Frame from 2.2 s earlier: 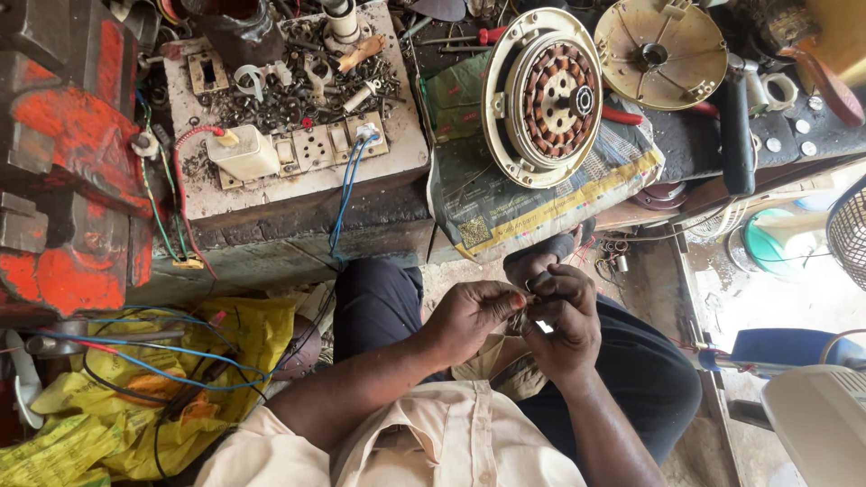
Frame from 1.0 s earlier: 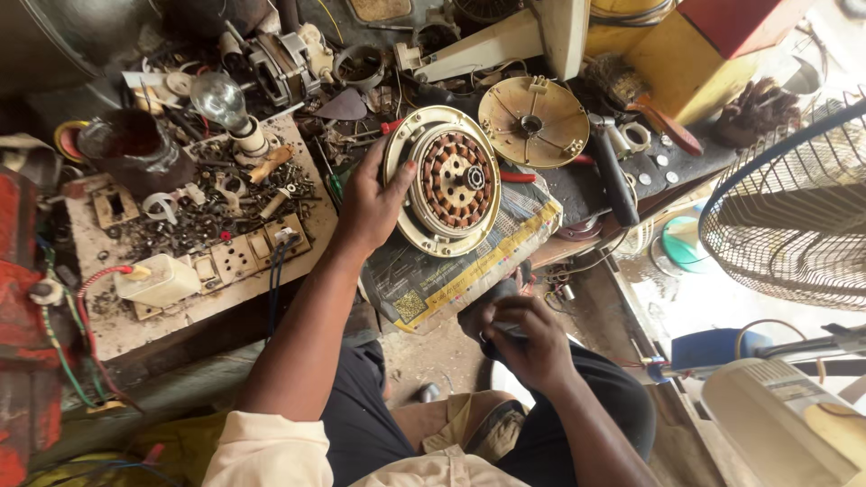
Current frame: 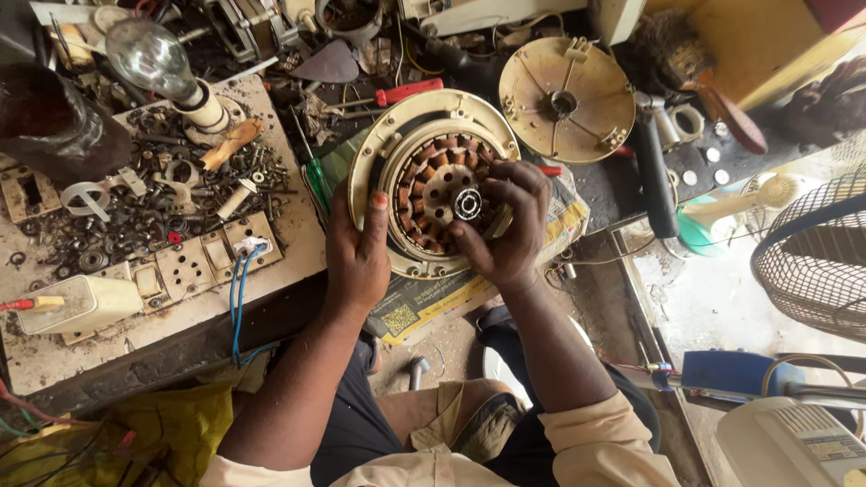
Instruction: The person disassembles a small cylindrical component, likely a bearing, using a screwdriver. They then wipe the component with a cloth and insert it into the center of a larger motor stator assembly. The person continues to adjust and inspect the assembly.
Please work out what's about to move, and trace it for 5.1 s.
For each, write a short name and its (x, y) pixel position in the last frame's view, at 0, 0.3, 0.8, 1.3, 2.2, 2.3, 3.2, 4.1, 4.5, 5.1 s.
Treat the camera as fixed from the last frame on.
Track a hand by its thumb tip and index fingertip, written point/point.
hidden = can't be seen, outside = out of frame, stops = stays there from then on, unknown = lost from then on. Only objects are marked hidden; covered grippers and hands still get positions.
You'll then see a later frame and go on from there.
left hand: (377, 199)/(374, 168) (380, 200)/(374, 171) (384, 200)/(377, 171) (384, 198)/(379, 168) (386, 207)/(378, 173) (388, 208)/(378, 173) (385, 209)/(374, 173) (391, 203)/(380, 172) (395, 200)/(387, 174) (395, 195)/(386, 161)
right hand: (453, 224)/(489, 183) (467, 221)/(483, 186) (453, 225)/(503, 190) (440, 231)/(490, 186) (440, 230)/(493, 186) (440, 229)/(500, 192) (446, 225)/(499, 200) (471, 223)/(502, 189) (476, 213)/(481, 173) (465, 199)/(459, 170)

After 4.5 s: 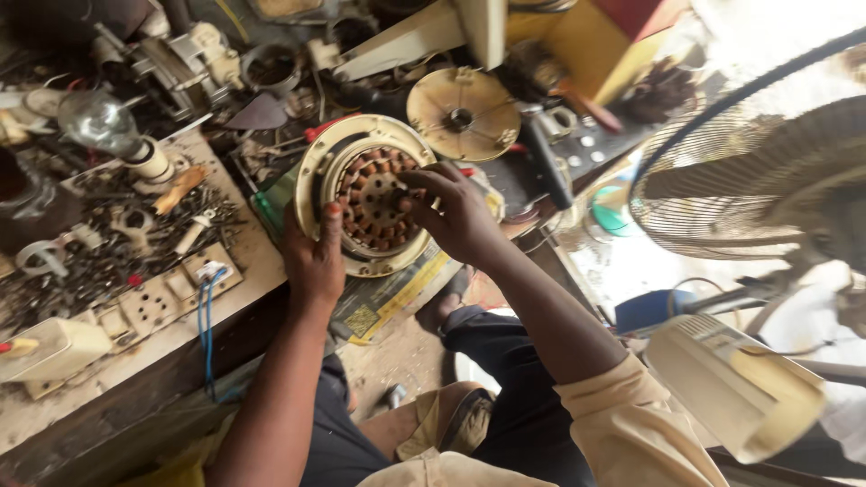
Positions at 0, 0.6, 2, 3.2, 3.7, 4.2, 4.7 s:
right hand: (406, 208)/(404, 175) (396, 200)/(386, 179) (406, 222)/(398, 167) (402, 233)/(409, 190) (403, 233)/(419, 191) (395, 242)/(410, 183) (435, 292)/(449, 241)

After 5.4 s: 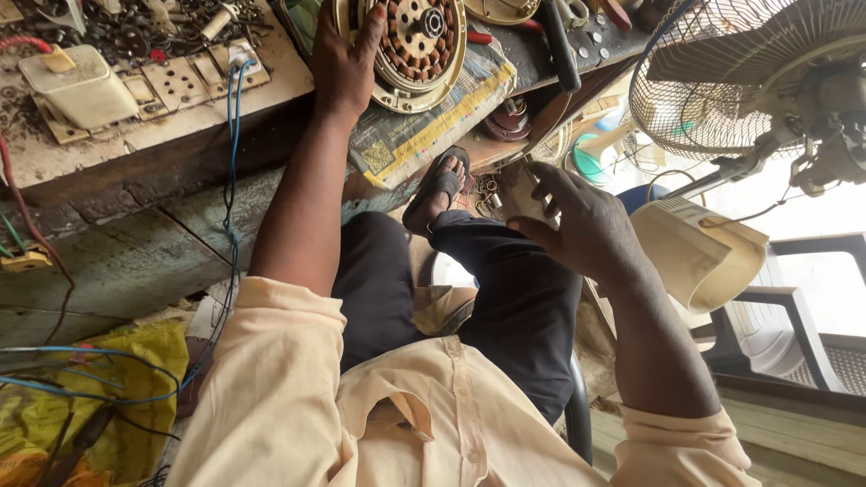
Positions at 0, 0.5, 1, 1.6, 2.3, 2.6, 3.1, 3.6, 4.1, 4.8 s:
left hand: (379, 16)/outside (371, 13)/outside (359, 12)/(357, 23) (359, 28)/(328, 6) (361, 45)/(348, 43) (354, 67)/(342, 67) (358, 50)/(336, 44) (361, 31)/(349, 29) (358, 32)/(349, 36) (359, 33)/(343, 35)
right hand: (513, 227)/(530, 164) (519, 269)/(532, 210) (531, 315)/(535, 254) (463, 256)/(462, 206) (402, 75)/(425, 22) (402, 88)/(428, 25) (404, 72)/(438, 14) (403, 61)/(437, 25) (403, 71)/(435, 20) (402, 75)/(435, 31)

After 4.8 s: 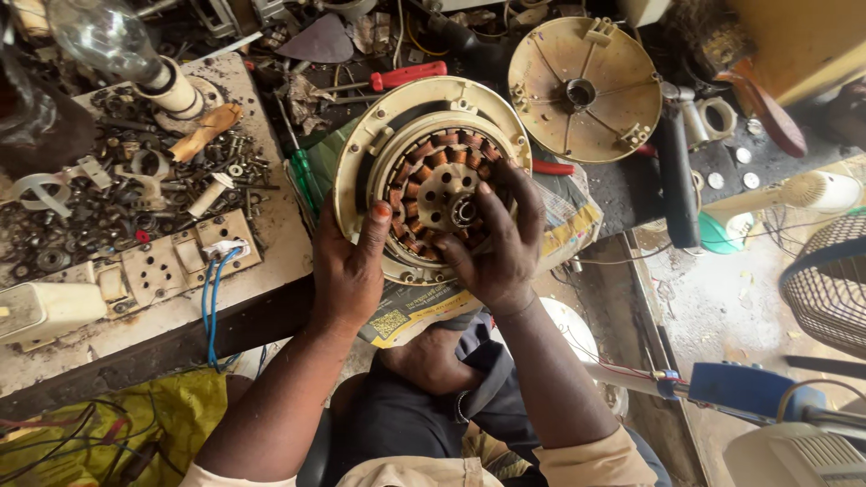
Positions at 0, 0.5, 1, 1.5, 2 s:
round cream fan motor assembly with copper stator coils: (433, 180) (432, 182) (433, 186) (452, 172) (443, 181)
left hand: (381, 211)/(372, 175) (376, 216)/(369, 180) (385, 219)/(322, 160) (470, 149)/(465, 97) (469, 135)/(458, 89)
right hand: (441, 235)/(494, 192) (434, 243)/(497, 203) (436, 241)/(498, 194) (450, 232)/(511, 180) (464, 228)/(519, 184)

